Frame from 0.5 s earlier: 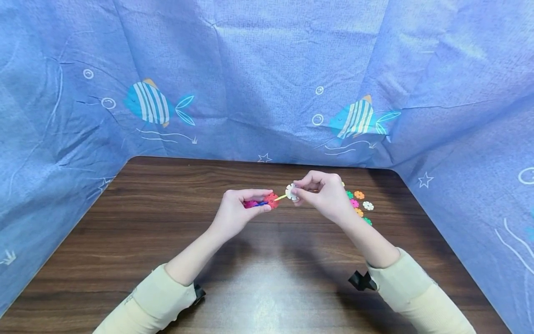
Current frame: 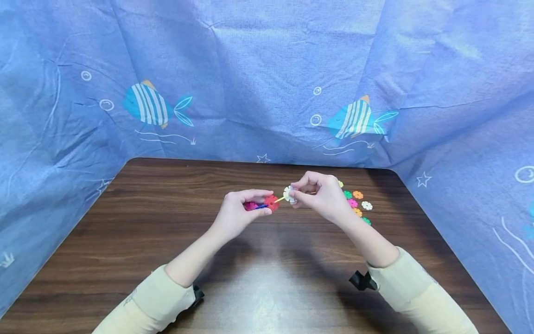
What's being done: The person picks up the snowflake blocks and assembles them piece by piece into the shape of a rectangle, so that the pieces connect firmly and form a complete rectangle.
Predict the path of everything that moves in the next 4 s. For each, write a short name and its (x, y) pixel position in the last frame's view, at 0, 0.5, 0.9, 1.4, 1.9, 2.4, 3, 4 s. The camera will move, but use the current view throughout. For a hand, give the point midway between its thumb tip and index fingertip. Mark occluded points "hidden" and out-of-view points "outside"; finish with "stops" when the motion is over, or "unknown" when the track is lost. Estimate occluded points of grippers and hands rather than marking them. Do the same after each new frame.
white snowflake block: (290, 194) (288, 190) (281, 185) (275, 184) (270, 182) stops
green snowflake block: (367, 221) (367, 221) (367, 221) (367, 221) (367, 221) (365, 222) (365, 220) (341, 189)
pink snowflake block: (249, 206) (248, 207) (245, 220) (240, 225) (239, 226) (242, 224) (250, 226) (249, 227)
left hand: (273, 203) (271, 202) (265, 198) (262, 201) (259, 200) (259, 198) (259, 196) (263, 193)
right hand: (292, 193) (307, 184) (329, 187) (351, 197) (360, 212) (365, 223) (364, 222) (341, 190)

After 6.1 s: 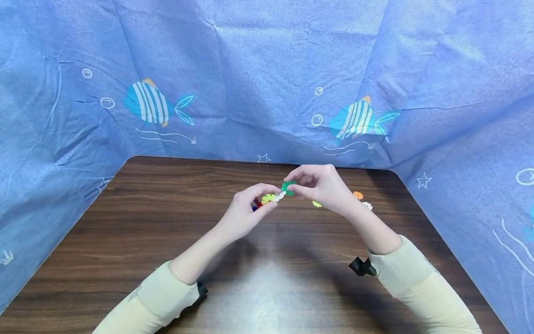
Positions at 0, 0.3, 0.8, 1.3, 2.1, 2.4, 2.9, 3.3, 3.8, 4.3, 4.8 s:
multicolored snowflake block assembly: (258, 205) (257, 203) (257, 202) (259, 221) stops
white snowflake block: (279, 196) (279, 195) (280, 197) (270, 191) (262, 189) stops
green snowflake block: (289, 188) (288, 190) (287, 190) (272, 182) (263, 179) stops
yellow snowflake block: (317, 203) (317, 203) (317, 203) (317, 203) (317, 203) (317, 203) (318, 203) (322, 203) (318, 196) (321, 184) (314, 173)
left hand: (278, 199) (279, 199) (279, 200) (267, 198) (260, 187) (261, 185) stops
right hand: (288, 187) (287, 188) (287, 187) (310, 178) (322, 195) (319, 199) (317, 203) (317, 204) (317, 198) (317, 185) (312, 175)

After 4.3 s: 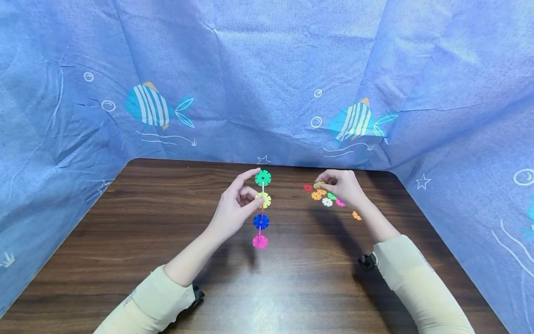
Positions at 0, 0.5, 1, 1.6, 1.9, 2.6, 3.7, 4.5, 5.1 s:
multicolored snowflake block assembly: (261, 220) (263, 220) (266, 222) (271, 224) (271, 224) (271, 224) (267, 224) (269, 230) (265, 230)
white snowflake block: (263, 188) (264, 188) (268, 189) (273, 191) (275, 191) (272, 191) (266, 193) (266, 196) (264, 197)
green snowflake block: (263, 178) (264, 177) (268, 179) (273, 180) (275, 180) (272, 180) (264, 182) (264, 186) (262, 186)
yellow snowflake block: (320, 185) (313, 174) (297, 176) (287, 180) (286, 181) (284, 181) (278, 180) (277, 183) (275, 185)
pink snowflake block: (260, 242) (262, 243) (265, 244) (268, 247) (270, 248) (270, 247) (268, 246) (269, 254) (265, 254)
left hand: (262, 185) (263, 185) (268, 186) (273, 187) (274, 188) (273, 188) (264, 190) stops
right hand: (317, 186) (312, 177) (299, 179) (290, 182) (288, 182) (292, 181) (327, 195) (326, 202) (327, 204)

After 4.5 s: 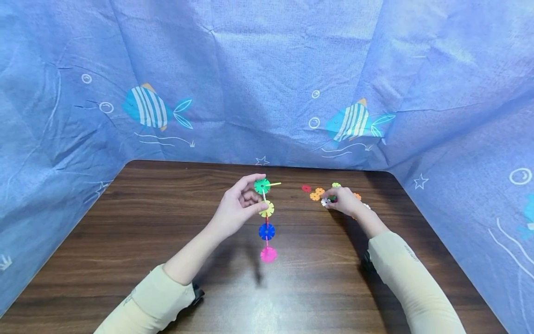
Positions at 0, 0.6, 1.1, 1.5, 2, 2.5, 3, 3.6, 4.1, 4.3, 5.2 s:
multicolored snowflake block assembly: (267, 230) (263, 230) (262, 228) (262, 225) (262, 221) (264, 220) (267, 227) (263, 225) (260, 226) (265, 227) (271, 223)
white snowflake block: (325, 202) (328, 202) (326, 195) (321, 187) (312, 178) (298, 181) (294, 186) (289, 189) (289, 192) (288, 193) (294, 186)
pink snowflake block: (268, 254) (263, 254) (262, 252) (262, 246) (260, 239) (262, 236) (267, 247) (263, 239) stops
left hand: (267, 191) (266, 192) (264, 191) (266, 192) (266, 191) (269, 191) (272, 192) (269, 187) (271, 188) (272, 189) (268, 216)
right hand: (325, 203) (326, 204) (326, 195) (319, 186) (311, 176) (299, 180) (294, 185) (289, 188) (288, 191) (287, 191) (293, 184)

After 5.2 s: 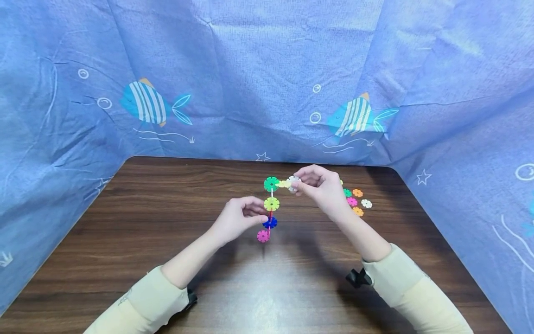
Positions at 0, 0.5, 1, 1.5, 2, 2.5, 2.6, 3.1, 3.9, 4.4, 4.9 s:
multicolored snowflake block assembly: (270, 221) (264, 219) (252, 208) (248, 201) (246, 194) (252, 190) (253, 191) (255, 191) (257, 192) (259, 198) (269, 222)
white snowflake block: (272, 194) (266, 191) (250, 180) (242, 173) (232, 166) (236, 164) (236, 165) (237, 166) (238, 167) (246, 171) (265, 192)
green snowflake block: (271, 184) (267, 181) (250, 169) (240, 164) (227, 157) (230, 155) (230, 155) (230, 157) (231, 160) (241, 162) (263, 182)
yellow snowflake block: (284, 184) (279, 183) (261, 170) (251, 162) (237, 153) (239, 150) (239, 150) (239, 151) (240, 153) (250, 157) (273, 180)
white snowflake block: (294, 184) (288, 185) (270, 169) (261, 160) (246, 148) (250, 145) (249, 144) (249, 145) (248, 147) (260, 153) (283, 179)
pink snowflake block: (264, 237) (264, 237) (264, 237) (262, 236) (269, 227) (268, 215) (267, 214) (265, 213) (266, 213) (264, 221) (267, 245)
left hand: (268, 214) (260, 222) (249, 210) (244, 205) (244, 196) (249, 194) (250, 194) (252, 195) (254, 195) (257, 202) (266, 224)
right hand: (294, 181) (290, 182) (269, 223) (262, 237) (269, 229) (267, 215) (266, 215) (264, 213) (266, 213) (271, 205) (285, 178)

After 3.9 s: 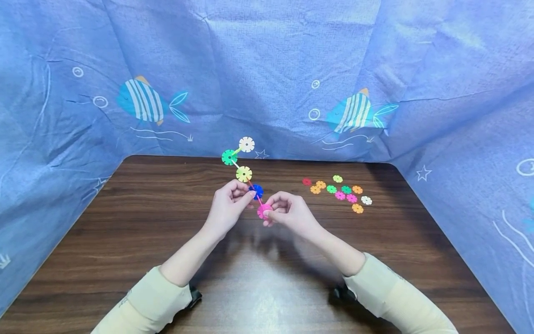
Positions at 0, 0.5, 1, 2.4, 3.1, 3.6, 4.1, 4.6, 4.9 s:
multicolored snowflake block assembly: (255, 190) (258, 196) (268, 220) (261, 235) (264, 233) (260, 233) stops
white snowflake block: (236, 165) (244, 169) (264, 190) (258, 206) (253, 208) (249, 207) hidden hidden hidden
green snowflake block: (229, 158) (239, 160) (261, 180) (255, 193) (246, 196) stops
yellow snowflake block: (238, 151) (249, 155) (271, 178) (266, 192) (256, 192) stops
white snowflake block: (246, 145) (258, 150) (282, 177) (276, 191) (265, 188) stops
pink snowflake block: (264, 212) (263, 220) (266, 243) (260, 256) (268, 253) (263, 252) (260, 253) stops
left hand: (253, 193) (255, 200) (265, 222) (268, 190) (261, 187) stops
right hand: (265, 212) (270, 203) (284, 176) (279, 192) (310, 184) (313, 187) (315, 193) (318, 191) (315, 183)

